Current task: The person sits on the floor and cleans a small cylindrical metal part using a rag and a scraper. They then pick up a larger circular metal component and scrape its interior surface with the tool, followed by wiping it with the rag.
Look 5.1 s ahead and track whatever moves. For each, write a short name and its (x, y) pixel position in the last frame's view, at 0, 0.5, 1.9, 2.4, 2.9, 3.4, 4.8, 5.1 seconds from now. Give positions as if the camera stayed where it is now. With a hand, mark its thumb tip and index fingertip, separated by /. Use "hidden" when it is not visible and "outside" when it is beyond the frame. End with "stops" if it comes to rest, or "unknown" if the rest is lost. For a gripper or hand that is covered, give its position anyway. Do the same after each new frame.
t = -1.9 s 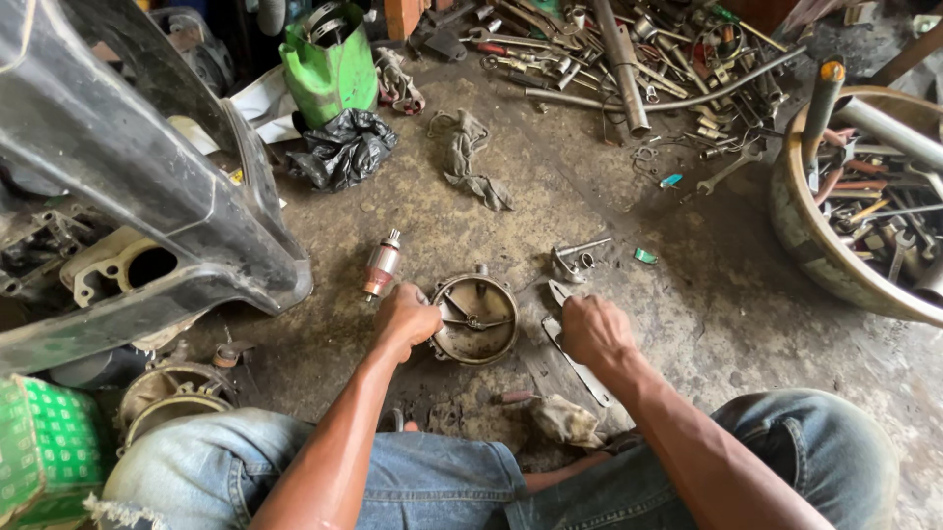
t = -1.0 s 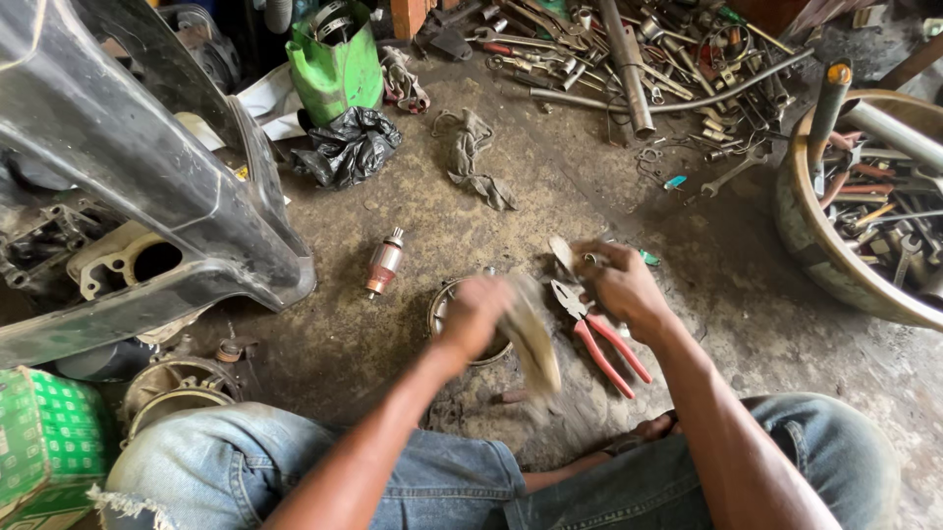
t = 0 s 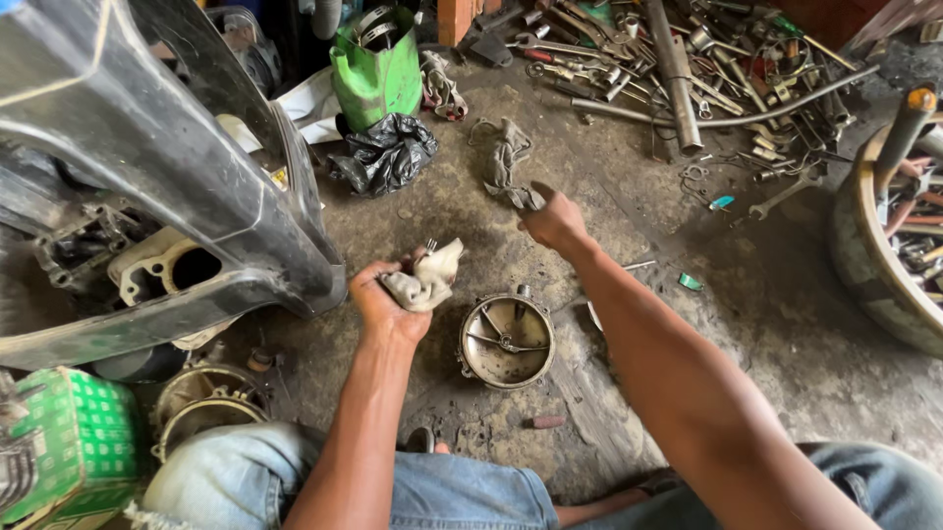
round metal engine cover: (505, 340) (505, 340) (505, 340) (505, 340) (505, 340) (505, 340) (530, 278) (567, 259)
flat metal scraper blade: (549, 255) (546, 222) (583, 229) (557, 248) (503, 307) (575, 278) (572, 232) (575, 233)
dark grey rag: (510, 165) (514, 211) (509, 307) (481, 288) (433, 265) (357, 233) (467, 296) (461, 293)
stained beige rag: (423, 278) (378, 333) stops
left hand: (391, 257)/(390, 263) (469, 278)/(430, 232) (480, 269)/(513, 270) (470, 258)/(495, 277) (408, 246)/(423, 237) (312, 243)/(331, 208) (483, 284)/(500, 282) (465, 285)/(471, 268)
right hand: (527, 214)/(534, 183) (543, 242)/(538, 242) (552, 263)/(545, 245) (555, 274)/(560, 225) (522, 329)/(510, 252) (565, 296)/(569, 270) (556, 252)/(565, 260) (600, 251)/(597, 258)

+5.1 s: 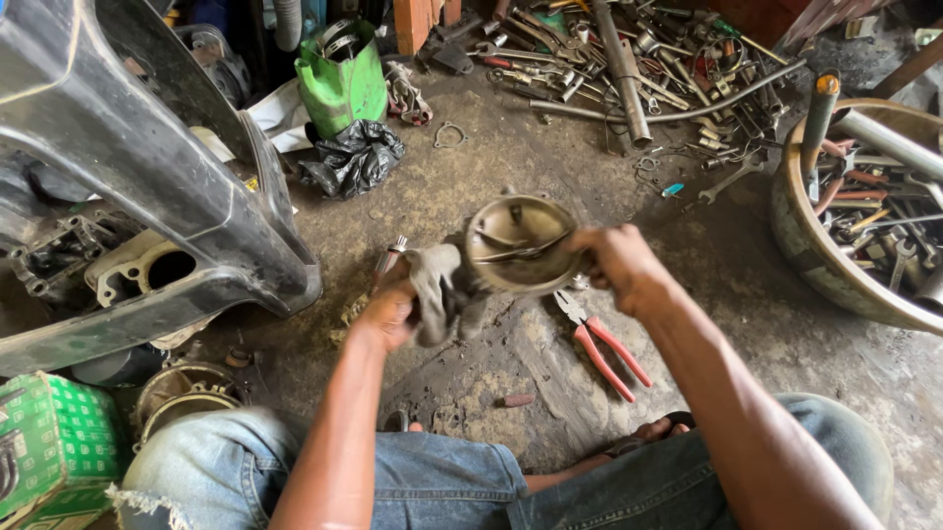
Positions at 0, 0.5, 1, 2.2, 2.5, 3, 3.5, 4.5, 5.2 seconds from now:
round metal engine cover: (522, 244) (519, 241) (447, 246) (477, 268) (474, 280) (484, 296) (485, 306) (488, 318) (494, 329)
flat metal scraper blade: (543, 229) (547, 231) (550, 234) (558, 250) (551, 255) (548, 258) (545, 263) (547, 275) (528, 282)
dark grey rag: (438, 291) (451, 300) (429, 295) (443, 318) (436, 316) (441, 315) (441, 317) (447, 320) (462, 306)
left hand: (441, 283)/(447, 266) (426, 279)/(446, 258) (432, 278)/(448, 261) (450, 302)/(455, 288) (444, 303)/(449, 290) (454, 313)/(457, 307) (450, 319)/(449, 319) (458, 326)/(473, 317) (464, 323)/(477, 324)
right hand: (569, 246)/(567, 253) (568, 239)/(569, 245) (562, 254)/(552, 220) (549, 261)/(539, 237) (548, 271)/(538, 242) (550, 273)/(535, 246) (548, 276)/(534, 250) (549, 289)/(530, 270) (531, 295)/(516, 281)

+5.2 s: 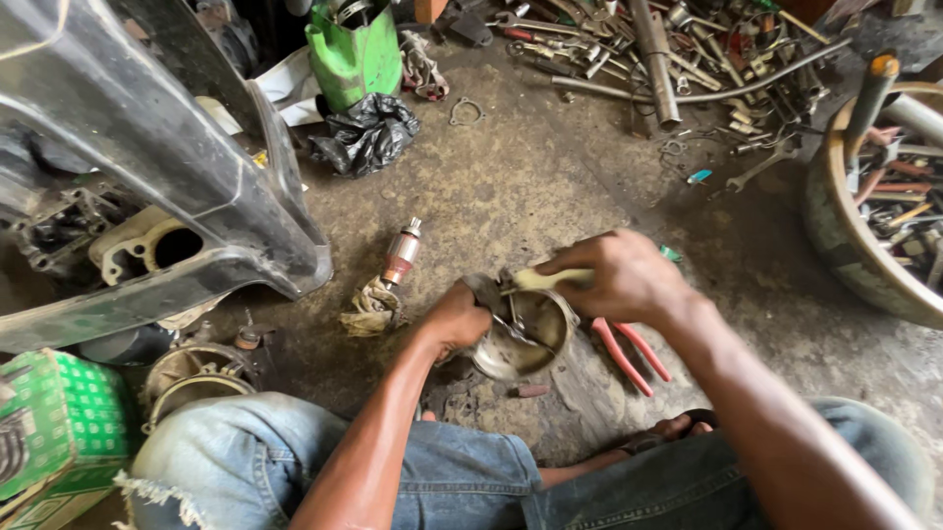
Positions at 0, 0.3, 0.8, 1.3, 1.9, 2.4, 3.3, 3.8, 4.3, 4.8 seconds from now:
round metal engine cover: (520, 331) (525, 337) (528, 338) (533, 330) (523, 287) (525, 263) (523, 275) (523, 275) (521, 274) (515, 275)
flat metal scraper blade: (551, 277) (545, 277) (543, 274) (542, 269) (655, 150) (618, 223) (589, 244) (592, 242) (587, 243) (565, 246)
dark grey rag: (477, 297) (484, 299) (489, 298) (487, 289) (474, 297) (473, 265) (480, 276) stops
left hand: (479, 315)/(492, 317) (486, 316)/(495, 316) (488, 315)/(499, 312) (493, 314)/(503, 305) (492, 299)/(501, 280) (499, 279)/(499, 251) (506, 283)/(507, 272) (505, 281)/(505, 276) (510, 280)/(511, 278) (510, 279)/(514, 279)
right hand: (553, 291)/(538, 275) (551, 289)/(535, 276) (547, 286)/(530, 273) (556, 282)/(539, 267) (641, 187)/(629, 187) (606, 208)/(598, 227) (570, 245)/(564, 256) (571, 243)/(565, 253) (567, 242)/(562, 253) (548, 257)/(544, 264)

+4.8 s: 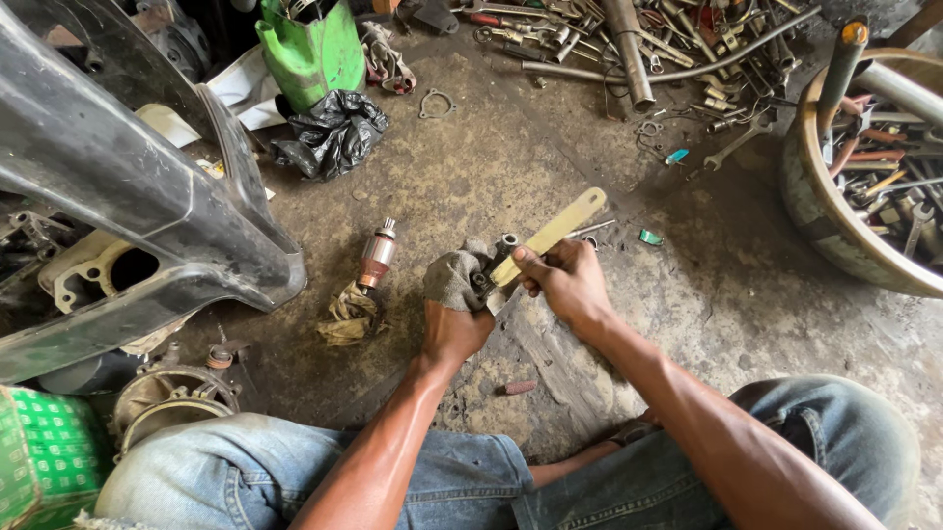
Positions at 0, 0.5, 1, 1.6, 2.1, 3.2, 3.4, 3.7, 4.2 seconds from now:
flat metal scraper blade: (547, 238) (552, 233) (543, 238) (575, 224) (565, 234) (579, 229) (583, 222) (583, 228) (570, 229)
left hand: (492, 277)/(495, 277) (490, 282)/(494, 277) (482, 288)/(482, 296) (476, 292)/(480, 283) (485, 283)/(471, 268) (488, 290)/(478, 278) (495, 290)/(481, 273) (490, 283)/(477, 265) (478, 291)/(470, 281)
right hand: (529, 251)/(526, 259) (530, 249)/(525, 259) (522, 250)/(521, 257) (554, 236)/(550, 235) (527, 248)/(540, 257) (552, 241)/(560, 255) (550, 233)/(548, 244) (548, 237)/(557, 250) (547, 244)/(559, 252)

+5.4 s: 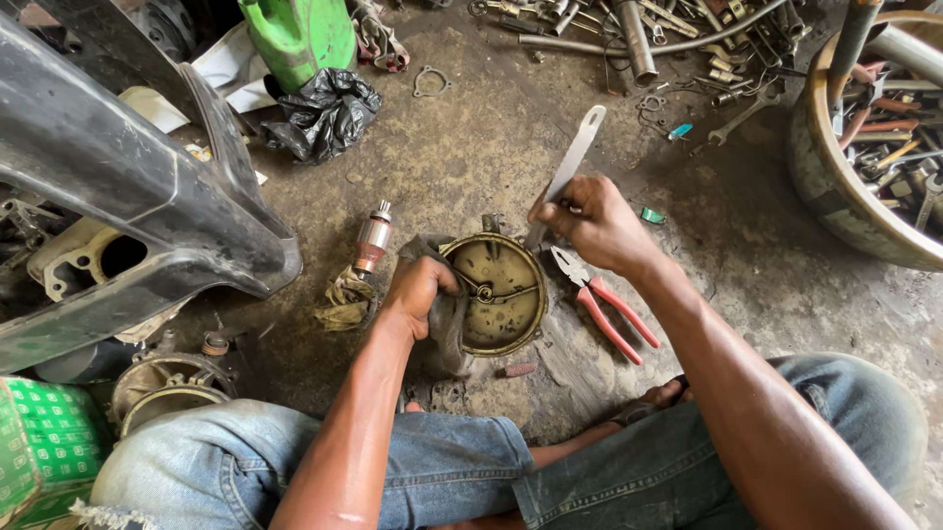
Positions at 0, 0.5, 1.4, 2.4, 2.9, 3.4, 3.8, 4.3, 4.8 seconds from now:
round metal engine cover: (492, 293) (490, 300) (463, 272) (464, 271) (455, 261) (439, 239) (453, 248) (456, 240) (449, 233)
flat metal scraper blade: (566, 174) (564, 176) (539, 206) (542, 202) (565, 180) (543, 206) (568, 188) (529, 219) (568, 185)
dark grey rag: (443, 312) (445, 319) (425, 310) (431, 314) (433, 306) (445, 304) (456, 311) (463, 303) (462, 302)
left hand: (451, 282)/(454, 274) (449, 285)/(454, 280) (425, 265)/(429, 262) (424, 265)/(427, 264) (420, 262)/(420, 262) (408, 256)/(404, 250) (418, 267)/(422, 266) (428, 264)/(433, 260) (425, 263)/(427, 259)
right hand: (542, 211)/(543, 223) (541, 210)/(540, 223) (527, 251)/(536, 260) (524, 234)/(525, 240) (528, 211)/(530, 222) (520, 230)/(517, 234) (523, 211)/(522, 222) (504, 243)/(506, 246) (530, 208)/(524, 217)

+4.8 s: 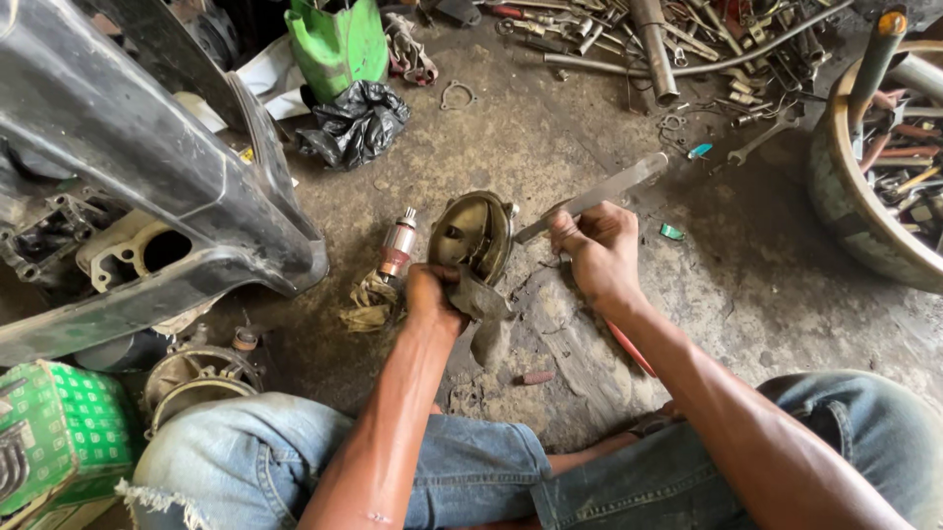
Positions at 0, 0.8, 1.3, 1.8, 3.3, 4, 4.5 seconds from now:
round metal engine cover: (471, 240) (486, 232) (482, 227) (480, 222) (442, 201) (455, 199) (463, 199)
flat metal scraper blade: (592, 197) (578, 218) (601, 203) (609, 194) (541, 281) (477, 296) (608, 194)
dark grey rag: (482, 308) (495, 292) (496, 290) (493, 288) (469, 268) (460, 281) (468, 279)
left hand: (447, 268)/(449, 265) (468, 262)/(472, 250) (467, 259)/(475, 253) (465, 259)/(469, 252) (434, 245)/(430, 233) (443, 252)/(459, 246) (453, 253)/(462, 242)
right hand: (555, 217)/(549, 227) (544, 234)/(541, 238) (555, 222)/(552, 227) (568, 216)/(561, 219) (538, 315)/(531, 305) (475, 336)/(480, 328) (565, 214)/(561, 206)

